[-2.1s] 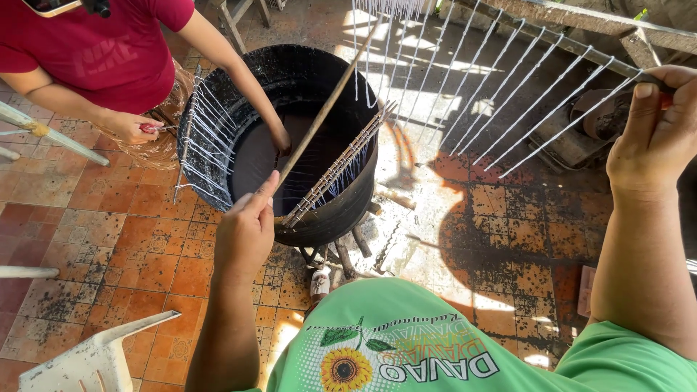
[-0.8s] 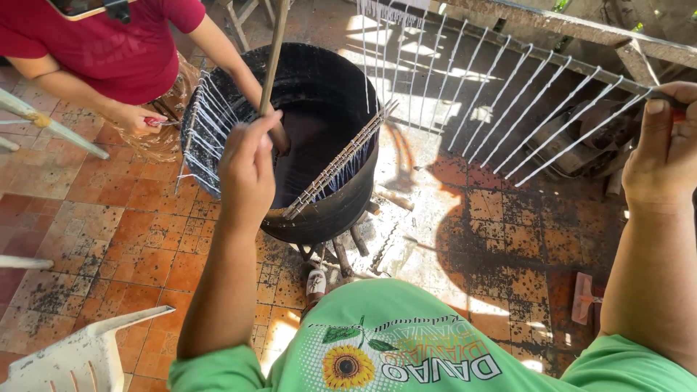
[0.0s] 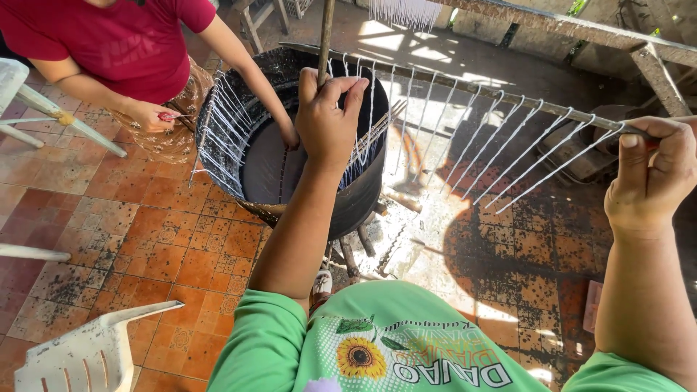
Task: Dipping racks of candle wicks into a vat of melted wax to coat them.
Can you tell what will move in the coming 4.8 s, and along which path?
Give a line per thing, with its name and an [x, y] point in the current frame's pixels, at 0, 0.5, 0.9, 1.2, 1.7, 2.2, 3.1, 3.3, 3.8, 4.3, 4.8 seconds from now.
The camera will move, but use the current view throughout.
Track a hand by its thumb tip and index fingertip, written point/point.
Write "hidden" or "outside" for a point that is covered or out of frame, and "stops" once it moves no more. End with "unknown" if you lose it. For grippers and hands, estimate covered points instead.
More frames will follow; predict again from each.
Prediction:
plain wooden stick: [326, 41] [302, 45] [291, 42] [316, 51] [337, 100] [344, 226] [543, 389] [573, 389] [541, 336] [560, 245] [490, 228]
wooden rod with hanging wicks: [479, 90] [474, 94] [480, 105] [476, 123] [443, 206] [419, 345] outside outside outside outside outside
left hand: [363, 79]/[355, 82] [332, 78]/[335, 62] [323, 78]/[323, 60] [332, 102]/[332, 84] [299, 171]/[302, 154] [288, 270]/[287, 263] outside outside [467, 383]/[483, 365] [486, 283]/[506, 264] [460, 263]/[464, 250]
right hand: [636, 131]/[634, 125] [631, 131]/[630, 126] [636, 140]/[634, 133] [633, 152]/[632, 147] [588, 252]/[589, 247] outside outside outside outside outside outside

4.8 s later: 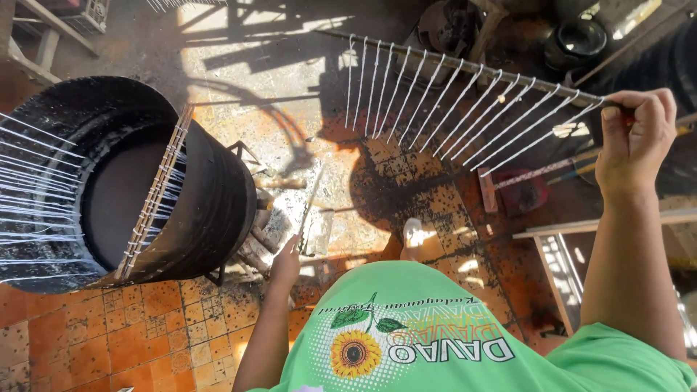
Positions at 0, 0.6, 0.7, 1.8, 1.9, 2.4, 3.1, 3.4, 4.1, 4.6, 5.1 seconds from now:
plain wooden stick: [309, 205] outside outside outside outside outside outside outside outside stops
wooden rod with hanging wicks: [468, 66] [442, 44] [432, 33] outside outside outside outside outside outside stops
left hand: [292, 254]/[297, 236] [324, 45]/[318, 33] [324, 38]/[318, 28] outside outside outside outside outside outside stops
right hand: [612, 103]/[611, 102] outside outside outside outside outside outside outside outside stops

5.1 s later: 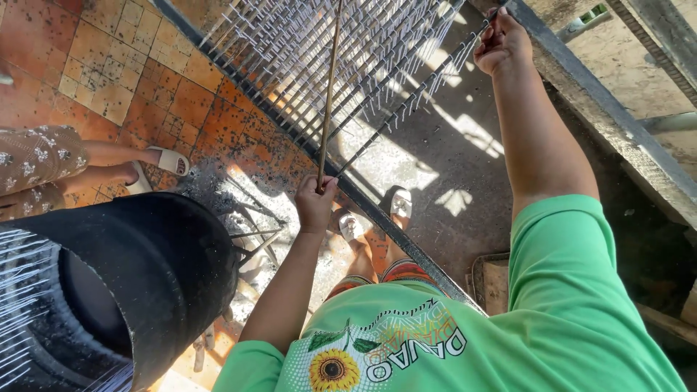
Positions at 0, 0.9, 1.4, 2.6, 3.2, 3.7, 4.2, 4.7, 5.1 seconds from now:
plain wooden stick: [330, 93] [266, 266] [267, 306] outside outside outside outside outside outside
left hand: [334, 180]/[332, 183] [271, 292]/[264, 308] [284, 351]/[293, 355] outside outside unknown
right hand: [499, 9]/[493, 18] [491, 258]/[498, 264] [354, 380]/[353, 363] outside/[300, 391] outside outside outside outside outside

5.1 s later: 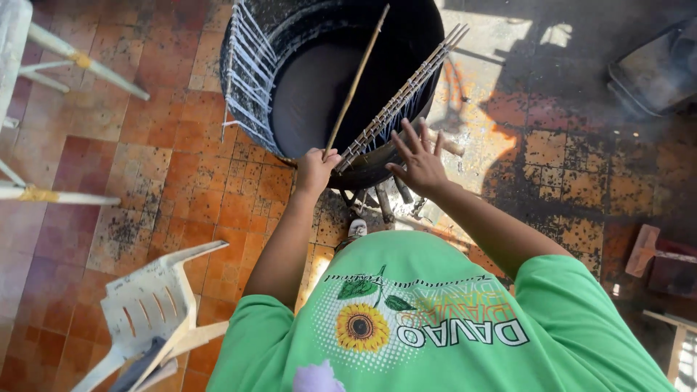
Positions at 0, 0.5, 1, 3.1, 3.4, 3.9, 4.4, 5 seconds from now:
plain wooden stick: [355, 83] [380, 90] [369, 78] outside outside [282, 83] [285, 77] [297, 80]
wooden rod with hanging wicks: hidden [392, 90] [379, 79] outside outside outside outside outside
left hand: [336, 153]/[334, 149] [346, 154]/[343, 148] [339, 148]/[337, 148] outside outside [235, 181]/[232, 154] [239, 173]/[237, 146] [245, 173]/[247, 146]
right hand: [385, 161]/[392, 132] [356, 153]/[369, 116] [355, 154]/[368, 117] outside outside outside outside outside

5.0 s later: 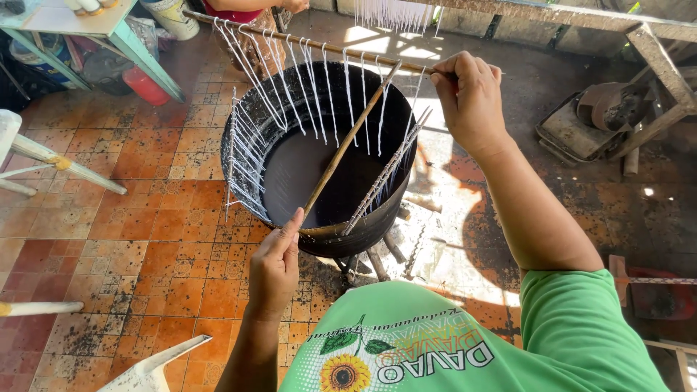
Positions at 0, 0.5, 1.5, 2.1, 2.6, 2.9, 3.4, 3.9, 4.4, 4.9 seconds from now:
plain wooden stick: [340, 155] [339, 153] [318, 137] [329, 194] [298, 179] [301, 164] [303, 162] [296, 162] [302, 142] [314, 133]
wooden rod with hanging wicks: [316, 45] [321, 36] [323, 19] [340, 25] [330, 32] [321, 47] [308, 48] [311, 45] [323, 36] [335, 30]
left hand: [295, 237]/[298, 213] [298, 231]/[301, 207] [271, 238]/[273, 211] [298, 246]/[301, 221] [248, 273]/[250, 245] [261, 247]/[264, 223] [262, 248]/[265, 222] [261, 244]/[262, 218] [264, 235]/[264, 208] [273, 228]/[274, 201]
right hand: [440, 76]/[442, 79] [437, 64]/[439, 69] [436, 50]/[438, 56] [441, 49]/[446, 55] [438, 59]/[439, 64] [434, 74]/[437, 80] [435, 77]/[440, 81] [439, 74]/[444, 80] [449, 69]/[451, 73] [460, 66]/[464, 70]

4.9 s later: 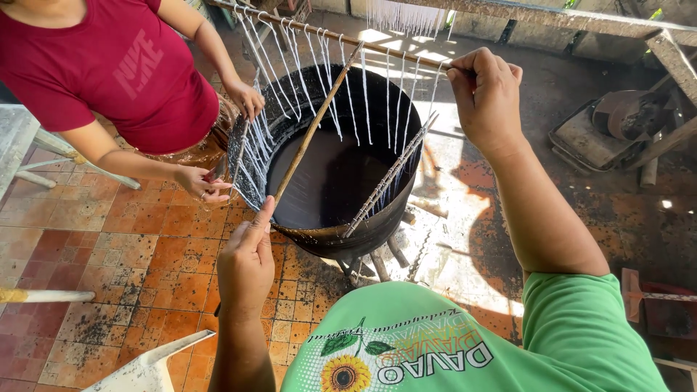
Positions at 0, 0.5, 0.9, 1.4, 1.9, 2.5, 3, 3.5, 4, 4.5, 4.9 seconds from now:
plain wooden stick: [309, 135] [313, 133] [320, 133] [346, 142] [383, 211] [348, 243] [396, 369] outside outside outside outside
wooden rod with hanging wicks: [332, 35] [342, 33] [354, 34] [388, 30] [485, 19] [540, 147] [543, 295] [587, 353] [605, 378] [596, 386] [612, 390]
left hand: [266, 227]/[268, 201] [271, 225]/[272, 198] [277, 224]/[280, 197] [306, 219]/[312, 190] [349, 256]/[359, 231] [284, 338]/[292, 312] outside outside outside outside outside
right hand: [456, 72]/[459, 76] [465, 71]/[465, 74] [475, 73]/[475, 76] [510, 71]/[509, 75] [608, 56]/[613, 61] [673, 239]/[675, 244] outside outside outside outside outside

